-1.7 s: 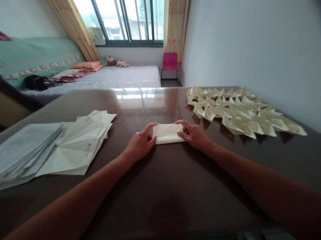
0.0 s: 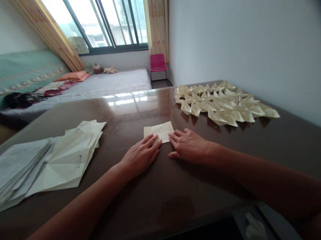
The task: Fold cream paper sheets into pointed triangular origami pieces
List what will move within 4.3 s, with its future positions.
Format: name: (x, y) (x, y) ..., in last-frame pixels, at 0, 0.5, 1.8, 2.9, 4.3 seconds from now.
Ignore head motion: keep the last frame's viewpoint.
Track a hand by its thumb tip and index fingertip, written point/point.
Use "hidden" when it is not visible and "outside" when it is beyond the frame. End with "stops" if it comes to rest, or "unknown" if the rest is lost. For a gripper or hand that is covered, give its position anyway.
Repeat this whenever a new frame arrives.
cream origami paper sheet: (159, 133) (159, 133) (161, 139) (160, 136) (158, 139)
left hand: (158, 152)/(162, 142) (148, 147)/(154, 143) (147, 154)/(157, 153) (162, 163)/(164, 143) (152, 148)/(149, 149)
right hand: (169, 155)/(170, 142) (172, 142)/(174, 140) (168, 138)/(169, 138) (164, 133)/(169, 133) (168, 140)/(163, 139)

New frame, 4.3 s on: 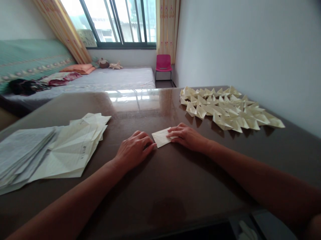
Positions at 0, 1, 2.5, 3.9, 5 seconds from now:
left hand: (156, 146)/(152, 147) (160, 149)/(158, 145) (155, 153)/(161, 153) (153, 154)/(162, 151) (158, 156)/(166, 151)
right hand: (172, 140)/(167, 138) (168, 140)/(163, 128) (174, 154)/(170, 154) (170, 143)/(175, 147) (180, 149)/(178, 149)

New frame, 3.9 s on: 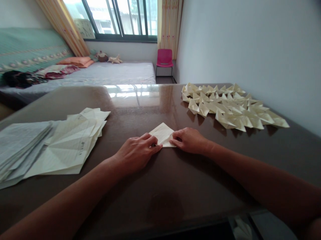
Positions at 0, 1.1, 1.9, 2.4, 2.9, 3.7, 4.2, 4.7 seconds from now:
left hand: (154, 152)/(163, 148) (160, 153)/(168, 148) (144, 144)/(152, 140) (150, 147)/(154, 146) (154, 145)/(154, 145) (163, 143)/(158, 146) (162, 143)/(156, 144) (162, 141)/(157, 143)
right hand: (172, 141)/(177, 144) (182, 147)/(180, 146) (175, 137)/(172, 135) (174, 136)/(171, 134) (174, 135)/(169, 134) (174, 147)/(172, 149) (176, 147)/(170, 146) (175, 157)/(172, 153)

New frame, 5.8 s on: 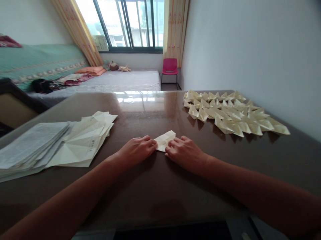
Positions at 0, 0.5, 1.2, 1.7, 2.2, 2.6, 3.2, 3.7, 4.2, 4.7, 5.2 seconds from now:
cream origami paper sheet: (165, 141) (165, 147) (167, 146) (166, 146) (165, 146) (167, 145) stops
left hand: (152, 150)/(155, 148) (155, 151)/(163, 141) (160, 154)/(163, 148) (159, 152)/(162, 150) (160, 147)/(160, 149) (158, 143)/(160, 142) (157, 144)/(164, 140) (163, 152)/(171, 146) (164, 153)/(173, 147) (154, 150)/(160, 145) (156, 148)/(158, 147)
right hand: (168, 154)/(169, 153) (170, 142)/(165, 146) (173, 157)/(165, 141) (169, 158)/(167, 147) (171, 148)/(171, 149) (174, 143)/(175, 143) (175, 143)/(178, 143) (183, 144)/(182, 143) (179, 156)/(174, 153) (187, 156)/(185, 158) (177, 147)/(178, 142)

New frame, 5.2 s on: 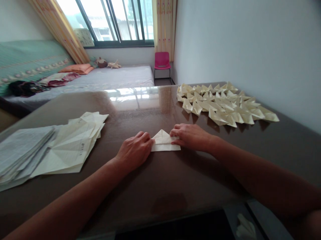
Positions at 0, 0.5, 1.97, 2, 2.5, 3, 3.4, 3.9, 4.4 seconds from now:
cream origami paper sheet: (164, 141) (163, 143) (148, 132) (148, 132) (161, 130) (156, 135) (157, 138) (162, 135) (162, 135)
left hand: (151, 145)/(153, 144) (154, 147)/(157, 145) (161, 139)/(161, 137) (161, 139)/(161, 138) (155, 136)/(151, 144) (150, 141)/(146, 148) (157, 146)/(156, 140) (153, 139)/(154, 140) (153, 138)/(156, 134)
right hand: (172, 143)/(173, 138) (170, 142)/(174, 137) (163, 138)/(163, 137) (162, 139)/(162, 137) (166, 134)/(164, 126) (164, 142)/(158, 139) (162, 146)/(162, 145) (172, 134)/(171, 136) (172, 133)/(172, 132)

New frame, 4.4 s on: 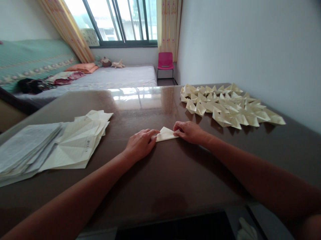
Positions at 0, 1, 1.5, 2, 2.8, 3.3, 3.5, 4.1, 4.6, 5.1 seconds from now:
cream origami paper sheet: (166, 135) (172, 133) (173, 133) (173, 133) (175, 134) (175, 133) (176, 134) (172, 132) stops
left hand: (157, 137)/(160, 133) (160, 145)/(171, 140) (172, 136)/(175, 129) (170, 138)/(170, 139) (175, 136)/(175, 131) (176, 141)/(177, 137) (176, 141)/(178, 137) (172, 135)/(174, 127) (171, 136)/(173, 126) (172, 135)/(177, 127)
right hand: (176, 134)/(176, 132) (186, 142)/(184, 141) (181, 138)/(178, 132) (180, 130)/(184, 135) (182, 135)/(179, 136) (182, 133)/(181, 132) (182, 132)/(181, 132) (178, 136)/(178, 133) stops

